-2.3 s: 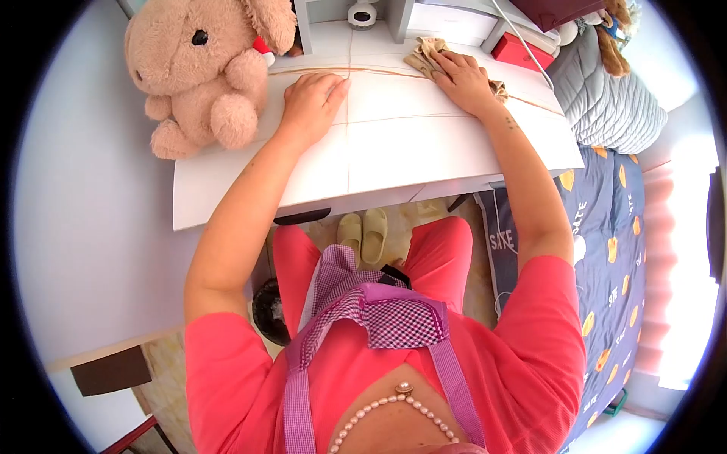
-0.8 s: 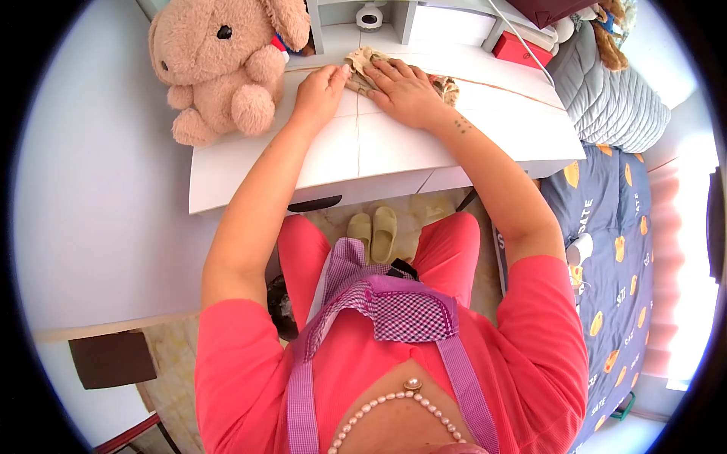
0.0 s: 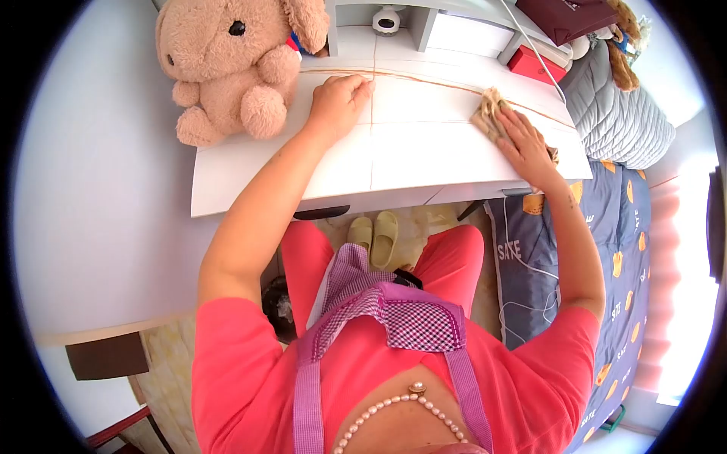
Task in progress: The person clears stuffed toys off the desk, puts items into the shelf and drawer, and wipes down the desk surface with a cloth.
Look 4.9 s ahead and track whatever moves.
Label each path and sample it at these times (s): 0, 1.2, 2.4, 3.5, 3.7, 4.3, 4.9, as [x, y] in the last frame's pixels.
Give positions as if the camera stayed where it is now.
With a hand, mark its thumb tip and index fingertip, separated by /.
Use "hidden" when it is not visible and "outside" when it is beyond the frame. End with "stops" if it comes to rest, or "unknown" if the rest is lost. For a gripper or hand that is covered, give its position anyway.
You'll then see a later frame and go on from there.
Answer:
beige patterned cloth: [494, 118] [498, 44] [439, 39] [459, 32] [450, 28] [468, 41] [489, 48]
right hand: [500, 143]/[498, 114] [490, 47]/[515, 42] [434, 54]/[438, 27] [443, 38]/[461, 18] [451, 47]/[446, 23] [463, 61]/[467, 45] [486, 60]/[492, 53]

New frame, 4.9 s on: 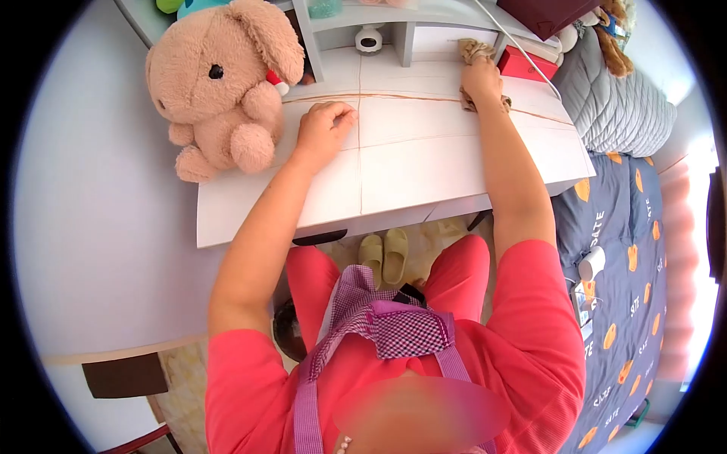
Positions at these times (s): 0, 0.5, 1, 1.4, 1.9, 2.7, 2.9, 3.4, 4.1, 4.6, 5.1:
beige patterned cloth: [474, 54] [428, 59] [480, 63] [390, 75] [484, 87] [384, 119] [347, 97] [314, 114] [557, 122] [422, 127] [417, 116]
left hand: [355, 115]/[350, 113] [355, 116]/[351, 115] [356, 115]/[351, 114] [354, 114]/[349, 113] [354, 120]/[351, 115] [368, 145]/[351, 114] [347, 210]/[339, 167] [344, 210]/[322, 175] [336, 205]/[323, 179] stops
right hand: [473, 67]/[478, 59] [435, 71]/[422, 61] [479, 72]/[477, 66] [399, 86]/[387, 75] [484, 106]/[487, 82] [393, 148]/[389, 110] [352, 119]/[350, 87] [325, 138]/[320, 104] [556, 138]/[563, 122] [426, 157]/[424, 121] [431, 144]/[426, 111]

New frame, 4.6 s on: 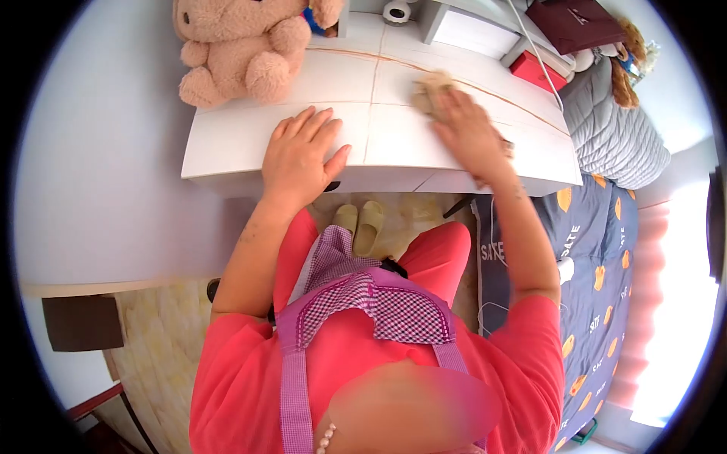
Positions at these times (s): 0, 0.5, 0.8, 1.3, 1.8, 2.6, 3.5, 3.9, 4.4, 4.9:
beige patterned cloth: [436, 96] [433, 86] [556, 122] [478, 74] [352, 101] [453, 76] [319, 95] [322, 84] [334, 59] [335, 58]
left hand: [342, 147]/[335, 123] [345, 147]/[335, 122] [340, 142]/[335, 118] [340, 140]/[332, 119] [339, 143]/[330, 121] [319, 125]/[318, 118] outside [182, 81]/[184, 40] [262, 44]/[193, 30] [217, 43]/[163, 48]
right hand: [434, 125]/[439, 92] [441, 114]/[441, 84] [554, 131]/[562, 123] [473, 92]/[483, 74] [362, 131]/[354, 96] [450, 97]/[458, 73] [330, 119]/[326, 85] [333, 108]/[332, 76] [337, 79]/[342, 52] [339, 79]/[343, 51]

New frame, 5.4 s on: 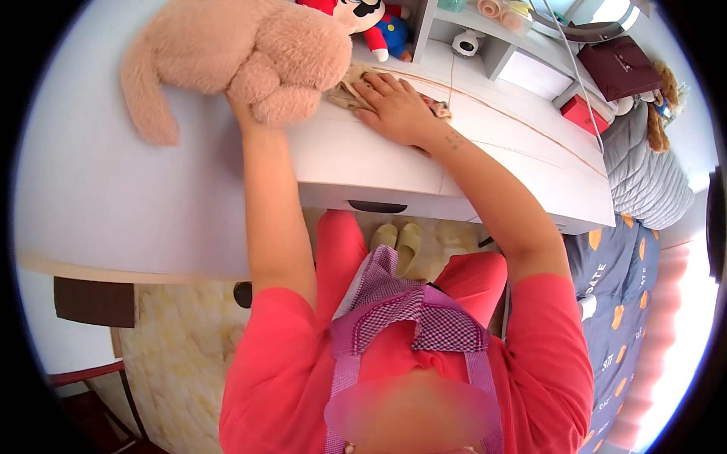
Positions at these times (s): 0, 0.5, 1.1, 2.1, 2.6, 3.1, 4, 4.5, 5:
beige patterned cloth: [353, 90] [382, 75] [400, 155] [341, 156] [508, 109] [507, 110] [508, 110] [509, 111] [510, 136]
tan plush bunny: [244, 54] [250, 53] [249, 53] [314, 33] [342, 29] [353, 27] [366, 24] stops
left hand: [223, 59]/[253, 26] [227, 58]/[253, 34] [225, 54]/[261, 17] [309, 40]/[261, 27] [349, 47]/[279, 28] [353, 44]/[283, 20] [386, 27]/[391, 3] [364, 11]/outside [480, 102]/[483, 89]
right hand: [360, 112]/[358, 83] [326, 72]/[338, 42] [425, 188]/[402, 160] [360, 187]/[335, 158] [507, 128]/[509, 106] [507, 128]/[509, 106] [508, 130]/[511, 106] [507, 129]/[510, 107] [513, 166]/[512, 134]

